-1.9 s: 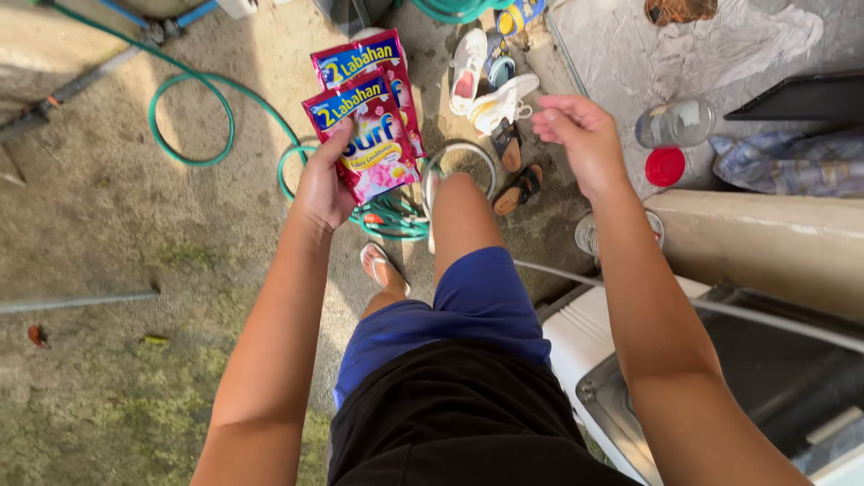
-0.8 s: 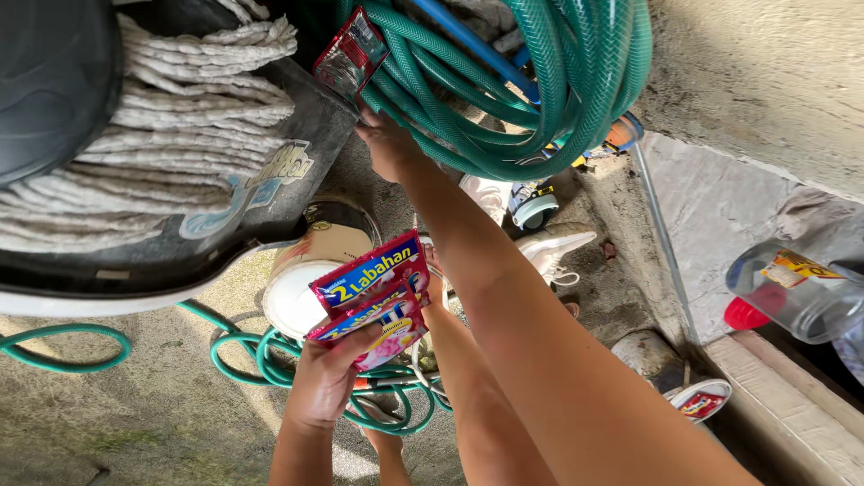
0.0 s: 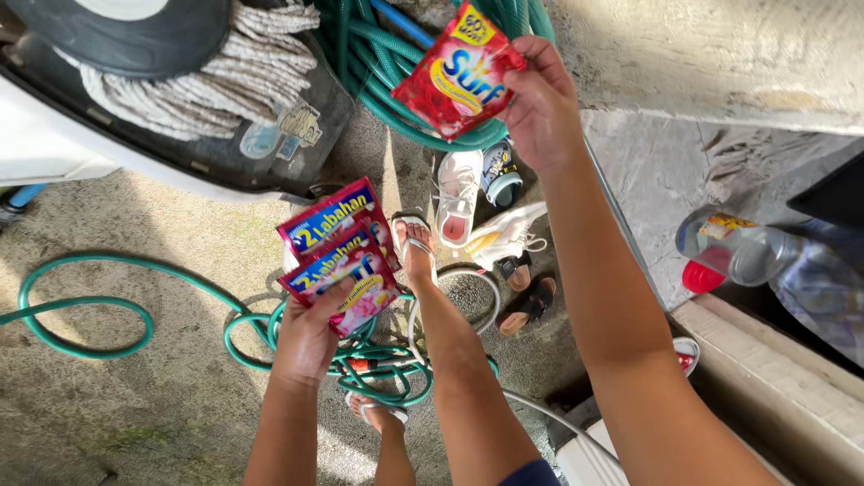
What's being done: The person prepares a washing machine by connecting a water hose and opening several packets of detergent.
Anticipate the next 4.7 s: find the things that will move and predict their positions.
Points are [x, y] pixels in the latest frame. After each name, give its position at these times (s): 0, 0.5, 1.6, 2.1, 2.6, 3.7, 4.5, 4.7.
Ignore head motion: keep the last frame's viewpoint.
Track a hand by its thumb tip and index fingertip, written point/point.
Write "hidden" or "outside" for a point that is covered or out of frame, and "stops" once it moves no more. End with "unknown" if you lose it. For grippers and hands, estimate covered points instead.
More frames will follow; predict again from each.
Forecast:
pink Surf sachet: [343, 283] [317, 309] outside outside outside outside outside outside
pink Surf sachet: [335, 225] [294, 231] outside outside outside outside outside outside
red Surf sachet: [459, 74] [493, 154] outside outside outside outside outside outside
left hand: [347, 284]/[343, 258] [316, 309]/[318, 281] outside outside outside outside outside outside
right hand: [511, 78]/[517, 50] [551, 133]/[552, 89] outside outside outside outside outside outside

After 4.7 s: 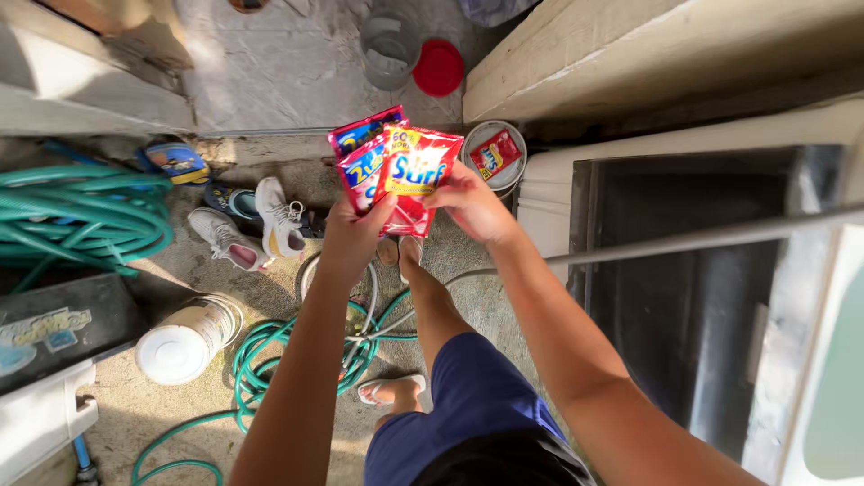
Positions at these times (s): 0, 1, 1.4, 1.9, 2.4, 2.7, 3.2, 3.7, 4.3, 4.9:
pink Surf sachet: [362, 175] [381, 162] [362, 174] [304, 213] [338, 198] [356, 186] [368, 185] [379, 176] [373, 176] [372, 188]
pink Surf sachet: [366, 135] [380, 139] [362, 148] [297, 188] [334, 178] [356, 166] [379, 166] [392, 157] [387, 154] [386, 165]
red Surf sachet: [416, 178] [413, 158] [397, 171] [342, 208] [363, 183] [382, 175] [390, 183] [402, 178] [397, 176] [397, 187]
red Surf sachet: [494, 154] [500, 156] [499, 158] [442, 210] [388, 202] [407, 188] [416, 192] [428, 181] [426, 182] [423, 191]
white round bucket lid: [493, 155] [493, 155] [493, 155] [493, 155] [493, 155] [493, 155] [493, 155] [498, 157] [516, 131] [494, 176]
left hand: [390, 196]/[389, 186] [399, 170]/[397, 159] [385, 185]/[383, 175] [335, 225]/[332, 214] [357, 219]/[361, 206] [369, 203]/[377, 192] [397, 207]/[396, 196] [407, 198]/[407, 187] [404, 201]/[405, 189] [403, 206]/[403, 195]
right hand: [431, 197]/[415, 159] [491, 164]/[504, 179] [503, 165]/[507, 167] [466, 199]/[462, 194] [382, 186]/[387, 169] [402, 175]/[407, 164] [492, 186]/[486, 188] [497, 184]/[495, 191] [537, 134]/[534, 148] [500, 208]/[495, 216]

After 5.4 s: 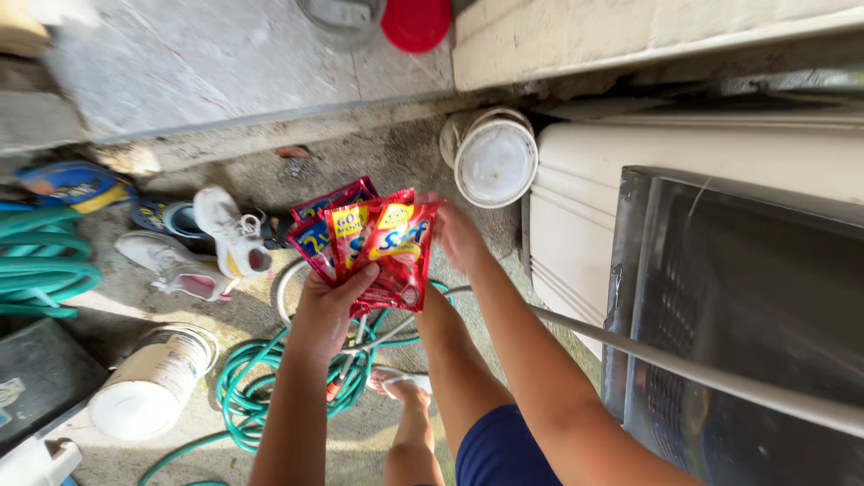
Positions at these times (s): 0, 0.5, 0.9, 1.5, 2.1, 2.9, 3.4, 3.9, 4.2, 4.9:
pink Surf sachet: [313, 247] outside outside outside outside outside outside outside outside outside
pink Surf sachet: [331, 203] outside outside outside outside outside outside outside outside outside
red Surf sachet: [348, 234] outside outside outside outside outside outside outside outside outside
red Surf sachet: [397, 252] outside outside outside outside outside outside outside outside outside
left hand: [371, 270]/[366, 248] outside outside outside outside outside outside outside outside outside
right hand: [442, 196]/[421, 197] outside outside outside outside outside outside/[848, 340] outside outside outside

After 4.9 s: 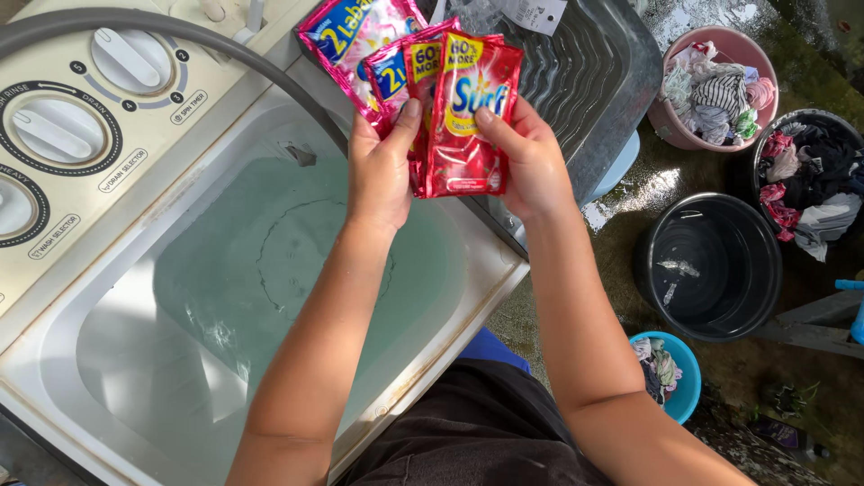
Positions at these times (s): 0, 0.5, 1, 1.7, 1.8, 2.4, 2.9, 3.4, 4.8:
pink Surf sachet: [389, 81] [438, 99] [370, 154] outside outside outside outside outside [181, 345]
pink Surf sachet: [354, 38] [360, 32] [283, 99] outside outside outside outside outside outside
red Surf sachet: [423, 81] [551, 59] [433, 127] [238, 401] [183, 459] outside outside hidden hidden
red Surf sachet: [474, 115] [580, 93] [468, 164] [293, 382] [246, 438] outside outside outside hidden
left hand: [407, 101]/[406, 76] [393, 87]/[400, 64] [331, 159]/[334, 118] outside outside outside outside outside outside
right hand: [487, 108]/[478, 88] [588, 91]/[584, 69] [483, 161]/[467, 125] [302, 379]/[267, 351] [261, 445]/[221, 413] outside outside outside [178, 349]/[186, 345]

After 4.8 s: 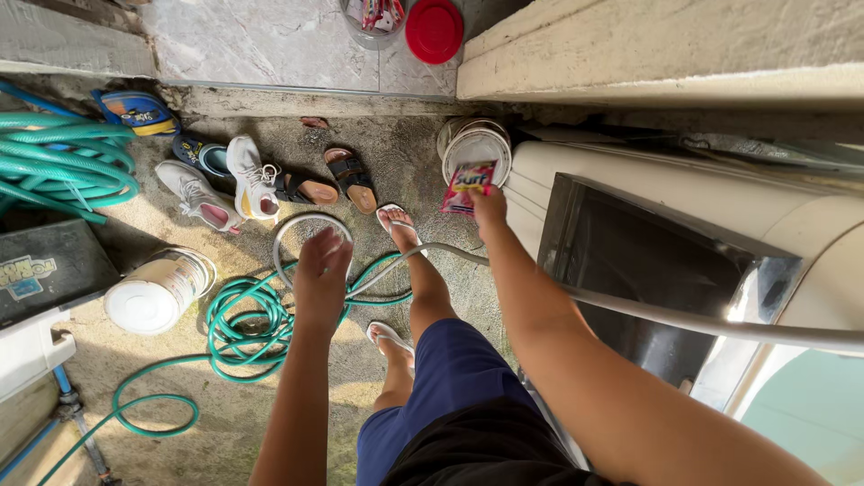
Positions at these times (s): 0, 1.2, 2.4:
left hand: [348, 246]/[330, 228] outside outside
right hand: [467, 189]/[468, 188] outside outside

